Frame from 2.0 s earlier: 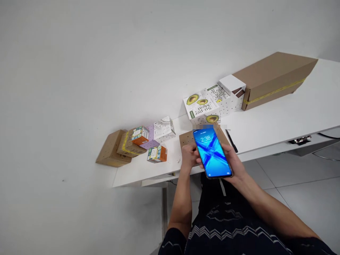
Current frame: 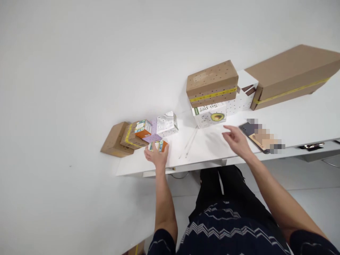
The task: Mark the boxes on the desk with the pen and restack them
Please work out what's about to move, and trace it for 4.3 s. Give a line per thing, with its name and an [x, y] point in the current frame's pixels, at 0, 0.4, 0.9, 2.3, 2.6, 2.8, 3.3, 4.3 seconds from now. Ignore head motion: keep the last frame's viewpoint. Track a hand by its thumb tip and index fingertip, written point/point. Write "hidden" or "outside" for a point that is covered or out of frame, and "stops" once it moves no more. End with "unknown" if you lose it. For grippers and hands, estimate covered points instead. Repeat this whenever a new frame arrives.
black pen: [236, 141] [236, 141] [233, 137] [218, 138] [228, 138] [228, 136] [224, 134] [216, 131]
small orange and teal carton: [158, 147] [184, 145] [207, 143] [203, 146] [203, 146] [203, 146] [201, 148] hidden
left hand: [167, 145]/[156, 141] [192, 151]/[179, 142] [214, 154]/[194, 139] [210, 157]/[192, 139] unknown
right hand: [224, 133]/[223, 126] [217, 149]/[214, 146] [233, 140]/[234, 133] [219, 143]/[217, 137] [228, 139]/[224, 135] [225, 137]/[224, 133] [219, 131]/[220, 134] [207, 133]/[207, 135]

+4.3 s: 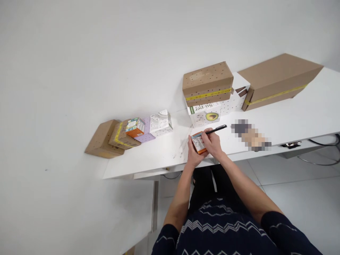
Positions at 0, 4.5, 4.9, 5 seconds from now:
black pen: [212, 130] [222, 139] stops
smartphone: [251, 136] [205, 156] [220, 148] [231, 142]
right hand: [203, 132]/[203, 134] [207, 148]/[194, 147] [224, 142]/[212, 139] [232, 139]/[227, 133]

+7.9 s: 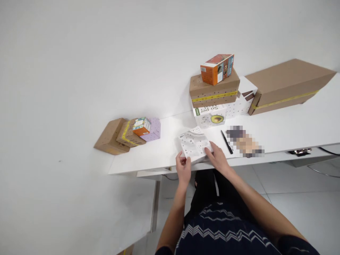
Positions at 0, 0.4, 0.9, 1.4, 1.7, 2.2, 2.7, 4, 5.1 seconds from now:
small white avocado Super Meal box: [195, 145] [200, 149] [187, 148] [200, 148] [205, 149] [204, 151] [193, 152] [202, 148] [198, 143]
left hand: [187, 156]/[183, 151] [189, 160]/[187, 154] [190, 161]/[179, 152] [199, 174]/[189, 162] [187, 165]/[190, 163] [189, 164]/[190, 162] [182, 162]/[173, 156] [213, 170]/[212, 162] [194, 148]/[188, 140]
right hand: [205, 149]/[205, 142] [211, 156]/[211, 147] [203, 159]/[198, 156] [215, 158]/[217, 147] [220, 159]/[220, 152] [217, 162]/[218, 155] [207, 162]/[203, 157] [214, 147]/[214, 140] [229, 137]/[225, 134]

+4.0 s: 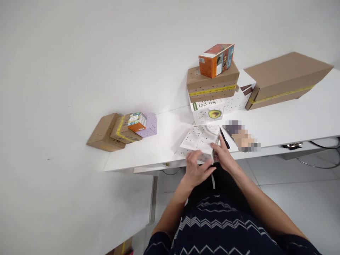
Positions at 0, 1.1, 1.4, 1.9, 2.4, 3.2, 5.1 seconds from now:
black pen: [225, 138] [227, 134] [233, 128] [211, 121] [208, 123] [218, 139] [218, 138]
smartphone: [241, 137] [241, 137] [241, 137] [241, 137] [241, 137] [241, 137] [202, 156]
small white avocado Super Meal box: [200, 143] [195, 138] [196, 137] [192, 139] [192, 139] [196, 138] hidden
left hand: [211, 165]/[210, 158] [192, 143]/[186, 136] [198, 144]/[196, 140] [197, 145]/[196, 141] stops
right hand: [212, 142]/[212, 135] [227, 132]/[223, 129] [227, 122]/[225, 125] [199, 122]/[201, 130] [197, 124]/[202, 130] [220, 138]/[214, 132] [207, 143]/[187, 147]

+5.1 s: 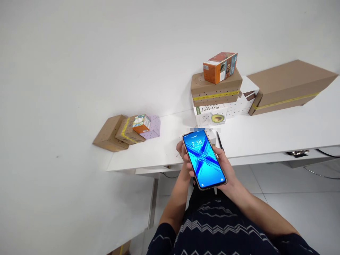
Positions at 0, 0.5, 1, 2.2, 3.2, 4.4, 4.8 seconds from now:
smartphone: [204, 159] [232, 156] [244, 137] [243, 136] [246, 140] stops
small white avocado Super Meal box: hidden [193, 142] hidden [188, 110] stops
small orange and teal carton: [141, 124] [141, 124] [141, 124] [194, 146] [202, 151] [198, 152] [198, 152]
right hand: [209, 146]/[189, 150] [242, 147]/[221, 145] [237, 140]/[245, 132] [235, 139]/[243, 134] [211, 154]/[210, 145] [210, 154]/[206, 147] [210, 154]/[206, 147]

